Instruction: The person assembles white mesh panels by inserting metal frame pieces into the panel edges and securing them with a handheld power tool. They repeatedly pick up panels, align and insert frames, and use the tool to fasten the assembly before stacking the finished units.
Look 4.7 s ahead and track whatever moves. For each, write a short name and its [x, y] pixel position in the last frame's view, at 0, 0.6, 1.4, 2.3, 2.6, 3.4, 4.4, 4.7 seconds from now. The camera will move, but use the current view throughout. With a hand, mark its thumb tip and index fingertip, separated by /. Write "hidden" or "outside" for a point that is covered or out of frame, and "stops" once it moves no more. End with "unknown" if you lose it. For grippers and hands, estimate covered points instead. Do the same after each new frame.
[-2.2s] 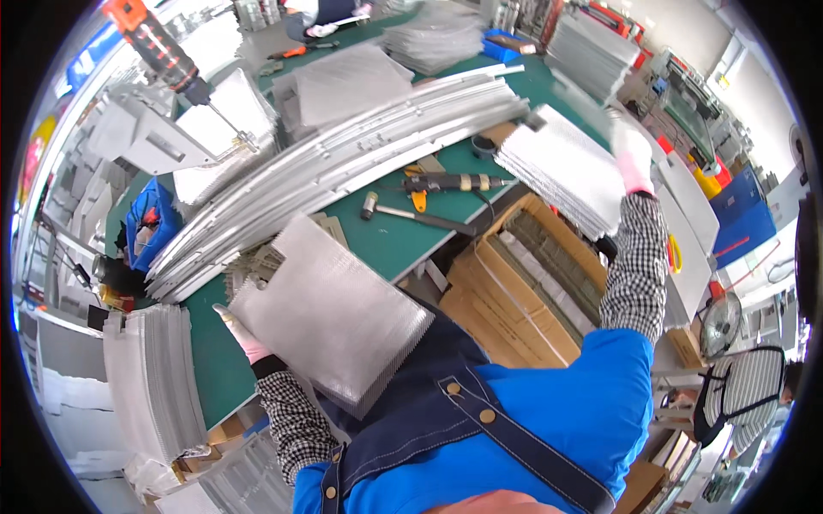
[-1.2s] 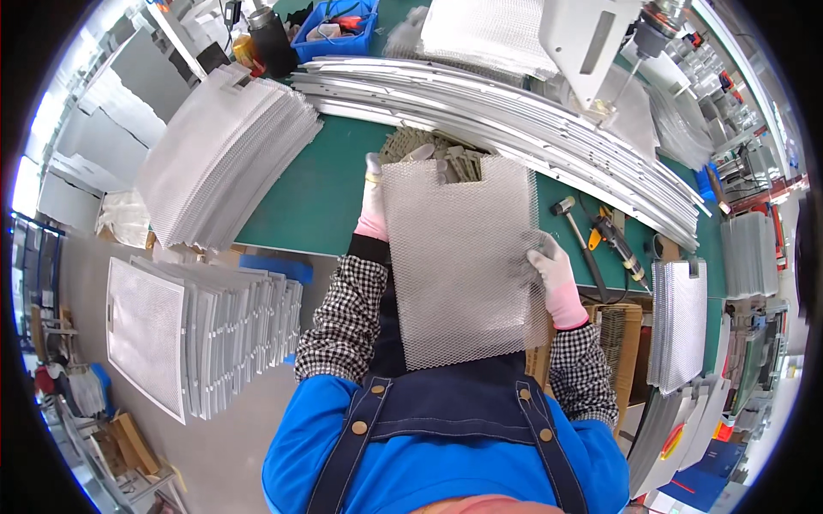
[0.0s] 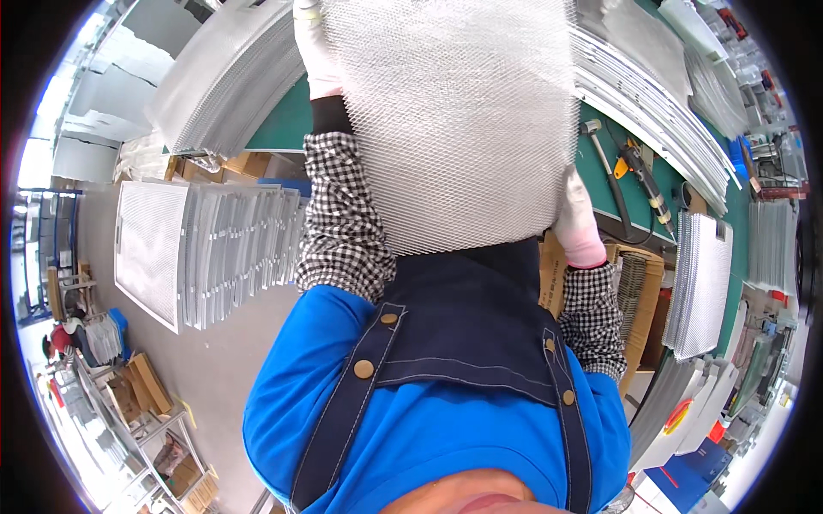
notched silver mesh panel: [453, 122] [487, 207] [484, 183] [497, 188] [500, 195] [510, 192] [480, 199] [472, 201]
beige plastic handle plate: hidden hidden [590, 77] [502, 104] [505, 101] [505, 115] [504, 117] [491, 114]
left hand: outside [419, 136]/[492, 109] [420, 69]/[474, 87] [456, 103]/[471, 50] [473, 117]/[473, 104] [478, 139]/[474, 117] [485, 144]/[467, 118] [475, 136]/[463, 102]
right hand: [552, 171]/[543, 153] [514, 265]/[512, 254] [600, 89]/[598, 78] [530, 103]/[516, 90] [541, 109]/[526, 102] [542, 114]/[520, 102] [528, 118]/[518, 102] [377, 22]/outside

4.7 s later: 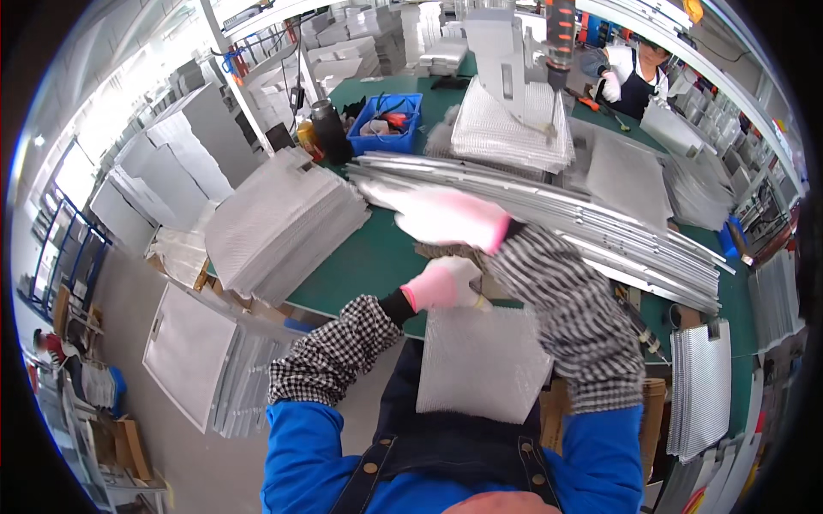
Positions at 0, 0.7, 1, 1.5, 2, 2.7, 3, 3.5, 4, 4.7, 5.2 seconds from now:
notched silver mesh panel: [480, 362] [489, 354] [492, 356] [490, 361] [491, 352] [488, 342] [493, 343] stops
beige plastic handle plate: [495, 288] [508, 282] [509, 295] [527, 314] [503, 290] [498, 289] [502, 287] [508, 289] [506, 287] [507, 291] [513, 292]
long aluminium frame strip: hidden hidden hidden hidden hidden hidden hidden hidden hidden [574, 205] [556, 217]
left hand: [482, 309]/[472, 278] [476, 283]/[489, 256] [478, 291]/[487, 274] [507, 331]/[516, 319] [477, 300]/[479, 271] [457, 275]/[460, 273] [457, 268]/[463, 267] [451, 266]/[460, 264] [449, 268]/[459, 266] [458, 271]/[463, 273] [458, 271]/[467, 267]
right hand: [407, 219]/[378, 188] [543, 302]/[534, 269] [542, 301]/[533, 278] [542, 321]/[545, 313] [524, 294]/[514, 274] [615, 250]/[615, 243] [623, 245]/[621, 241] [630, 243]/[625, 237] [615, 242]/[614, 236] [652, 235]/[655, 230] [611, 255]/[607, 244]

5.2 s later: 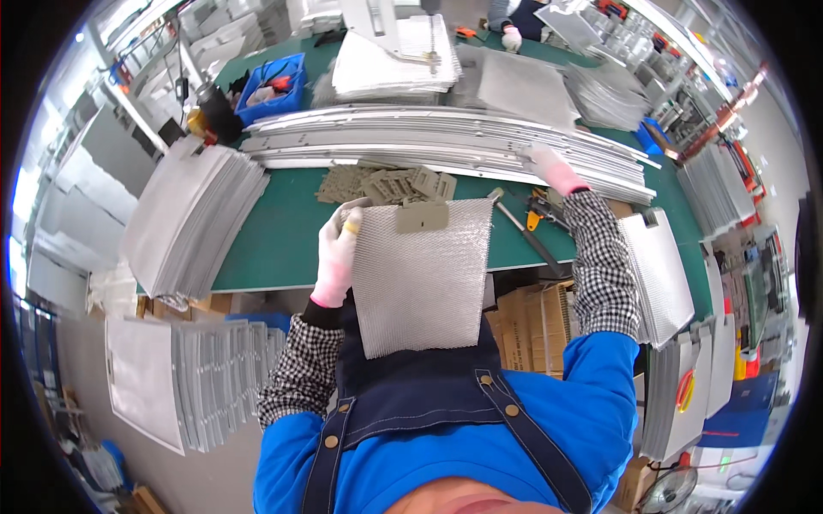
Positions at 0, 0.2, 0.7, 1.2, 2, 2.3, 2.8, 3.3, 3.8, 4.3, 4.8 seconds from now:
beige plastic handle plate: [422, 217] [425, 218] [429, 218] [432, 225] [438, 235] [443, 239] [432, 240] [436, 248] [421, 240] [420, 255] [400, 247]
long aluminium frame strip: [457, 139] [473, 109] [476, 134] [354, 204] [381, 227] [390, 234] [388, 232] [394, 234] [384, 228] [399, 240] [386, 230]
left hand: [359, 210]/[368, 205] [361, 209]/[372, 204] [362, 209]/[372, 205] [378, 218]/[380, 220] [390, 234]/[377, 213] [393, 245]/[384, 221] [369, 247]/[359, 220] [367, 256]/[355, 231] [336, 276]/[330, 253] [385, 250]/[370, 240] [370, 240]/[358, 232]
right hand: [523, 165]/[516, 155] [558, 113]/[553, 104] [562, 158]/[559, 154] [437, 199]/[435, 183] [459, 232]/[452, 219] [463, 232]/[457, 220] [505, 225]/[501, 214] [508, 230]/[505, 229] [486, 231]/[491, 218] [500, 252]/[499, 236] [469, 302]/[469, 282]

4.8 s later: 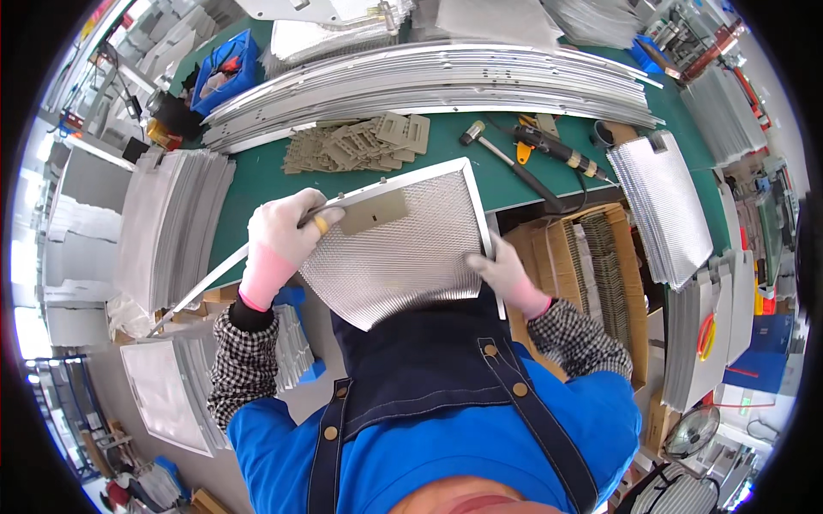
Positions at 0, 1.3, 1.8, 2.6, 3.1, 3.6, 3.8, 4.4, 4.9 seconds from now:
notched silver mesh panel: [396, 247] [503, 127] [460, 110] [462, 122] [468, 106] [431, 112] [460, 107] [475, 92] [435, 203]
beige plastic handle plate: [373, 212] [570, 40] [513, 6] [496, 5] [530, 2] [467, 7] [501, 10] [583, 1] [348, 182]
long aluminium frame strip: [354, 197] [512, 6] outside outside outside outside outside outside [311, 228]
left hand: [335, 215]/[321, 208] [407, 27]/[395, 28] [357, 96]/[357, 94] [358, 194]/[377, 187] [358, 216]/[352, 208] [327, 120]/[325, 122] [352, 174]/[350, 173] [354, 217]/[336, 200] [438, 322]/[438, 301]
right hand: [464, 258]/[461, 233] [608, 159]/[599, 139] [569, 156]/[554, 138] [561, 148]/[542, 137] [566, 148]/[554, 138] [542, 153]/[530, 141] [562, 155]/[545, 146] [566, 146]/[553, 133] [505, 170]/[497, 150]

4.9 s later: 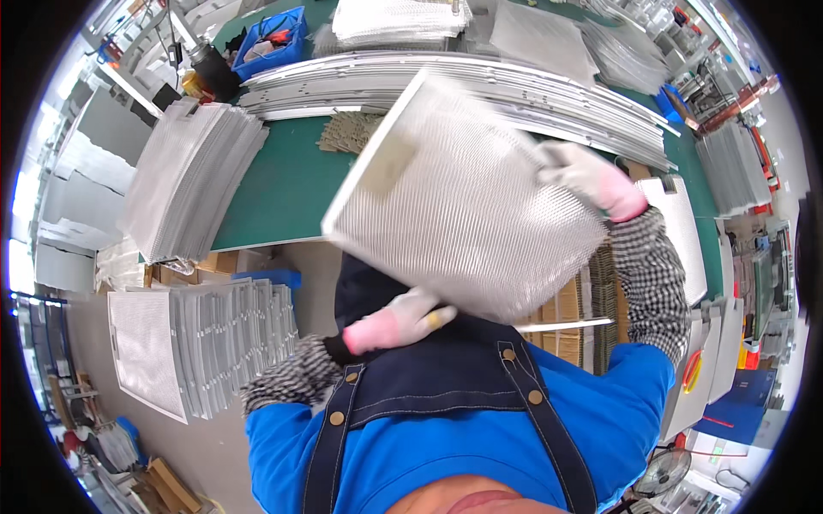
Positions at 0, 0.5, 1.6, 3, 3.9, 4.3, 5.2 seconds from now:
notched silver mesh panel: [465, 199] [395, 264] [422, 265] [395, 274] [448, 144] [421, 233] [438, 230]
beige plastic handle plate: [388, 163] [304, 297] hidden [317, 307] [433, 203] [444, 299] [440, 294]
long aluminium frame strip: [342, 199] [303, 339] [315, 321] [316, 338] [476, 209] [481, 297] [474, 295]
left hand: [447, 314]/[448, 296] [352, 203]/[340, 198] [472, 200]/[469, 186] [429, 207]/[420, 178] [328, 116]/[336, 139] [354, 163]/[327, 122] [388, 185]/[380, 170]
right hand: [536, 179]/[529, 162] [452, 186]/[451, 178] [505, 208]/[504, 198] [438, 323]/[414, 303] [557, 135]/[559, 114] [462, 146]/[463, 147] [510, 174]/[505, 163]

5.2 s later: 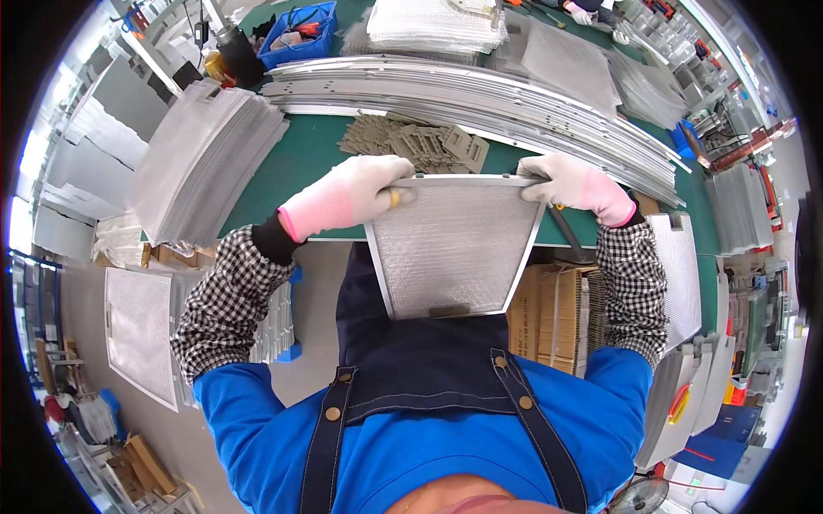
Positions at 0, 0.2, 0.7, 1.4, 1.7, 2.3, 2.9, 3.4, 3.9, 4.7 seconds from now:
notched silver mesh panel: [453, 247] [461, 252] [450, 252] [451, 245] [446, 246] [450, 257] [459, 254] [465, 260] [474, 261] [346, 156]
beige plastic handle plate: [449, 310] [451, 310] [440, 309] [439, 310] [441, 309] [443, 313] [446, 312] [452, 314] [458, 314] [283, 162]
long aluminium frame strip: [482, 314] [483, 315] [470, 312] [470, 314] [473, 313] [476, 317] [477, 318] [482, 320] [488, 322] [253, 148]
left hand: [409, 197]/[402, 181] [430, 194]/[430, 177] [440, 202]/[410, 136] [387, 190]/[387, 167] [383, 191]/[383, 173] [394, 194]/[391, 190] [422, 204]/[419, 196] [422, 206]/[422, 191] [437, 205]/[437, 197] [473, 148]/[452, 118]
right hand: [528, 199]/[524, 187] [450, 196]/[443, 171] [454, 201]/[452, 188] [440, 200]/[430, 184] [414, 198]/[416, 177] [423, 207]/[431, 192] [443, 201]/[440, 180] [455, 213]/[453, 184] [472, 222]/[473, 183] [507, 165]/[517, 154]

